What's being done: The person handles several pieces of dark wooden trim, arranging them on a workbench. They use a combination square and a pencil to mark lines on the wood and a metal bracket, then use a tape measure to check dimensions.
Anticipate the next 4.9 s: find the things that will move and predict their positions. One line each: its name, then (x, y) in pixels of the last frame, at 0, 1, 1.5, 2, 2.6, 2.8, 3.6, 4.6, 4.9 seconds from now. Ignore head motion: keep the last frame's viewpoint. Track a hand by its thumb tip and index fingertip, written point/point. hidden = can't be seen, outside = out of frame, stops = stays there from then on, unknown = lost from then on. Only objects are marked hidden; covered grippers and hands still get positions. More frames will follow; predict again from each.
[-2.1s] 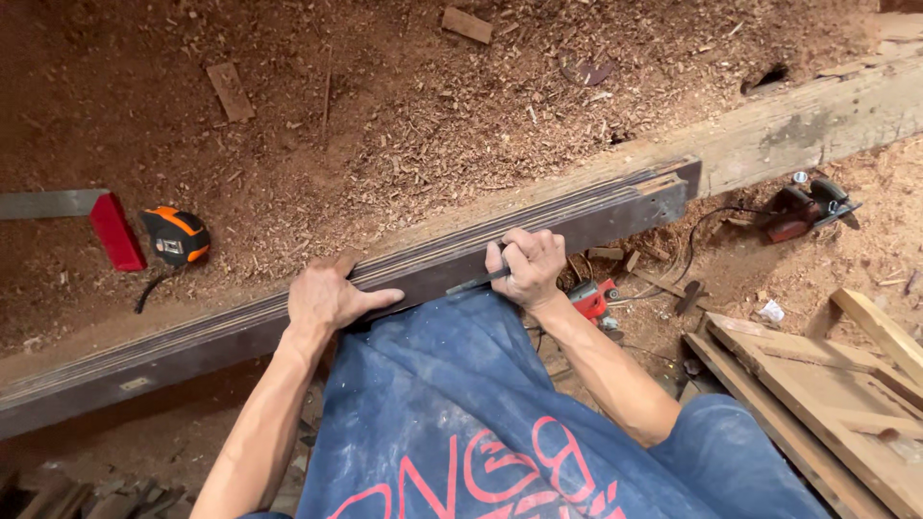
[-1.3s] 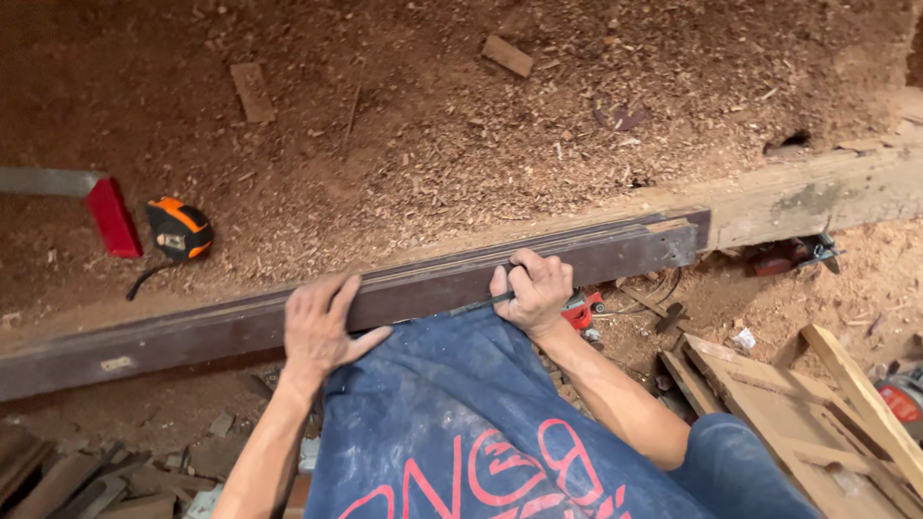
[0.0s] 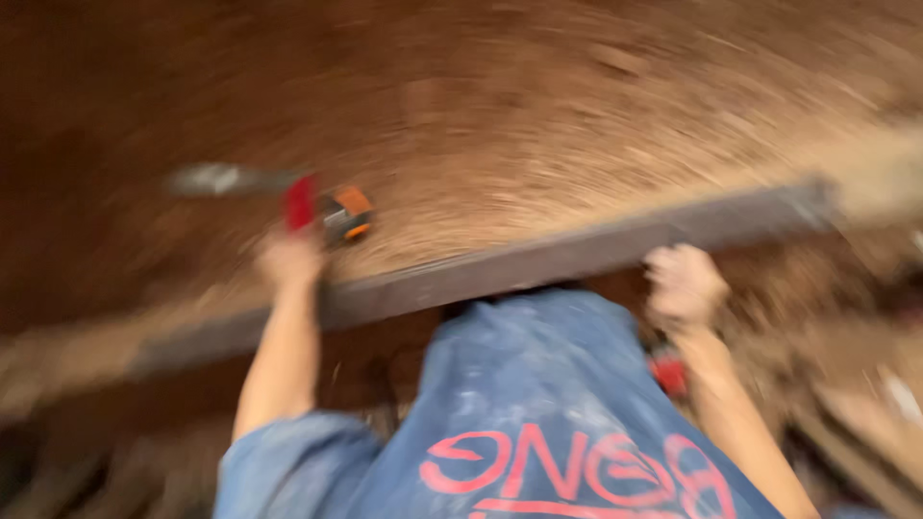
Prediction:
steel try square with red handle: (271, 183) (665, 258) (740, 205) (726, 197) stops
dark pencil: hidden (697, 286) (747, 255) (743, 252) (749, 256) (829, 284) (795, 241) (782, 223) (798, 287)
left hand: (313, 226)/(296, 234) (635, 329)/(616, 297) (686, 296)/(723, 235) (662, 286)/(701, 240) stops
right hand: (669, 265)/(659, 261) (648, 317)/(675, 329) (697, 269)/(721, 287) (692, 263)/(715, 285) (726, 262)/(718, 273) (813, 273)/(777, 276) (764, 216)/(772, 214) (757, 206)/(763, 207) (758, 275)/(760, 275)

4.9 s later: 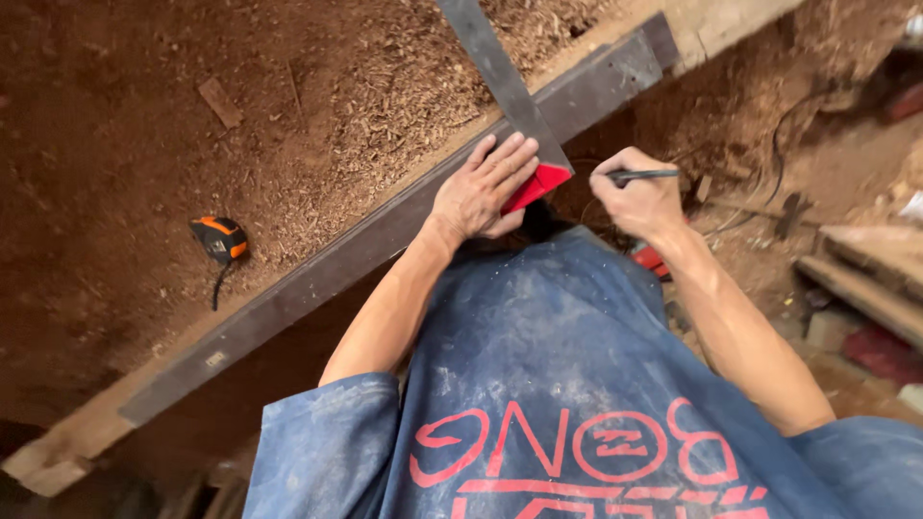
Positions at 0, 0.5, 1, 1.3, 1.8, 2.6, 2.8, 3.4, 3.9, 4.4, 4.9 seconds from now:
steel try square with red handle: (516, 104) (520, 106) (519, 107) (525, 111) (526, 106) (518, 91) (531, 87) (545, 83) stops
dark pencil: (637, 174) (668, 206) (657, 180) (618, 160) (589, 151) (664, 202) (657, 216) (664, 210) (689, 189) (622, 87) (629, 79)
left hand: (521, 218)/(535, 160) (524, 208)/(536, 155) (525, 205)/(535, 150) (526, 207)/(536, 151) (526, 209)/(539, 153) (528, 202)/(540, 149) (535, 194)/(550, 141) (547, 186)/(560, 133) stops
right hand: (595, 175)/(599, 174) (631, 193)/(635, 188) (613, 160)/(620, 155) (579, 137)/(586, 129) (563, 129)/(565, 131) (629, 195)/(631, 194) (629, 209)/(629, 209) (641, 204)/(641, 202) (652, 171)/(657, 163) (586, 79)/(593, 73) (593, 74)/(598, 76)

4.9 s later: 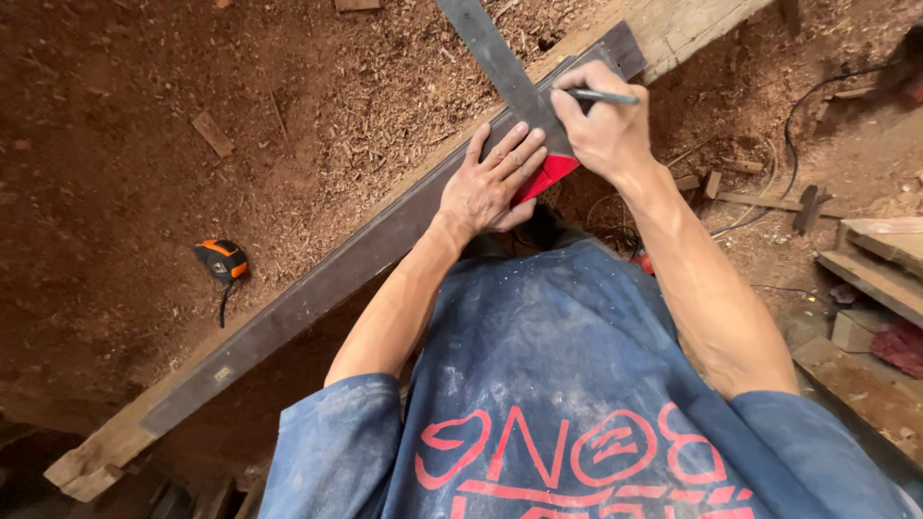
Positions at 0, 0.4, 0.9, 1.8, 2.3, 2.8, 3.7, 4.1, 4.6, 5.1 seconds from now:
steel try square with red handle: (522, 97) (521, 94) (523, 88) (522, 86) (524, 87) (528, 83) (342, 276) (284, 394) (197, 440) (110, 502)
dark pencil: (597, 95) (651, 161) (678, 208) (606, 96) (624, 103) (681, 204) (475, 232) (286, 261) (145, 388) (107, 460)
left hand: (533, 205)/(541, 148) (535, 204)/(542, 147) (537, 195)/(545, 141) (536, 196)/(544, 140) (539, 199)/(548, 142) (543, 204)/(553, 146) (374, 324)/(350, 316) (324, 407)/(318, 406) (234, 460)/(236, 449) (135, 504)/(140, 502)
right hand: (561, 92)/(566, 94) (613, 164)/(616, 163) (637, 204)/(642, 205) (569, 89)/(575, 85) (577, 100)/(581, 98) (626, 197)/(631, 200) (443, 263)/(452, 254) (291, 294)/(293, 281) (155, 402)/(156, 394) (125, 472)/(125, 461)

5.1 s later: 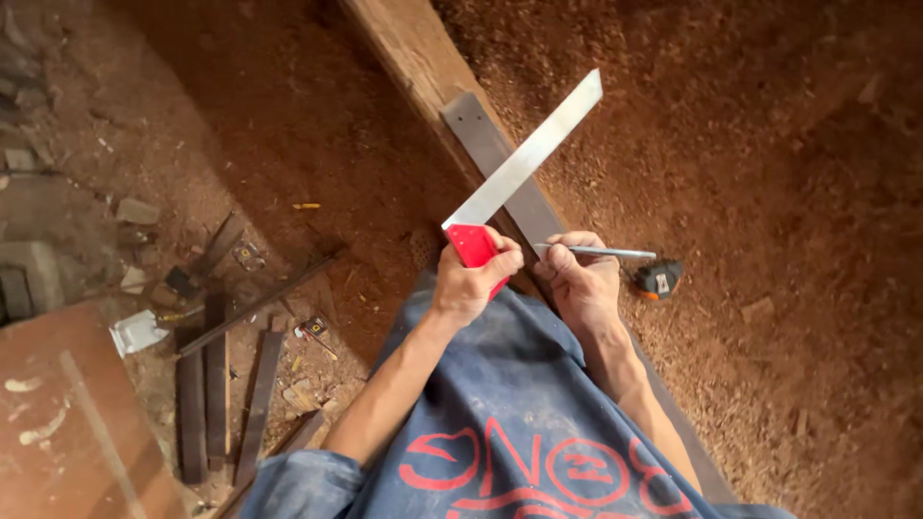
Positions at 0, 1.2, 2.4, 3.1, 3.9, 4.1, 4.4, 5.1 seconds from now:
steel try square with red handle: (493, 192) (510, 201) (525, 175) (525, 173) (521, 173) (525, 172) stops
dark pencil: (596, 251) (610, 258) (604, 228) (594, 166) (529, 142) (559, 119) (537, 132) (584, 119)
left hand: (514, 256)/(506, 253) (532, 266)/(527, 271) (511, 208)/(506, 218) stops
right hand: (560, 250)/(563, 243) (548, 267)/(558, 261) (568, 233)/(570, 225) (556, 177)/(558, 170) (504, 163)/(508, 159) (532, 138)/(534, 136) (511, 155)/(513, 150) (549, 140)/(550, 134)

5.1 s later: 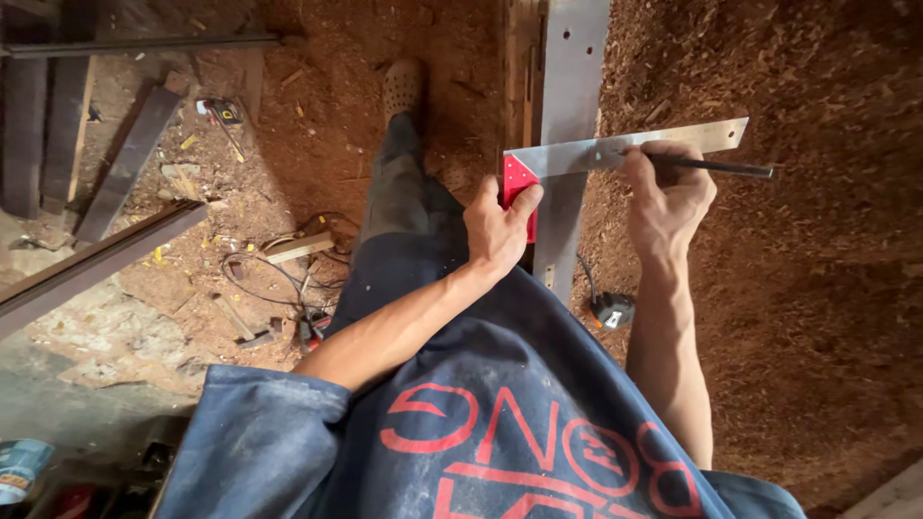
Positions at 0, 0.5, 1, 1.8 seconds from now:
steel try square with red handle: (584, 154) (584, 155) (581, 156) (591, 125)
dark pencil: (698, 163) (671, 157) (642, 147) (715, 154)
left hand: (539, 186)/(515, 191) (537, 186)/(512, 195) (540, 186)/(515, 196) (540, 161)/(517, 166)
right hand: (638, 154)/(645, 146) (609, 148)/(615, 141) (582, 142)/(590, 131) (656, 141)/(661, 137)

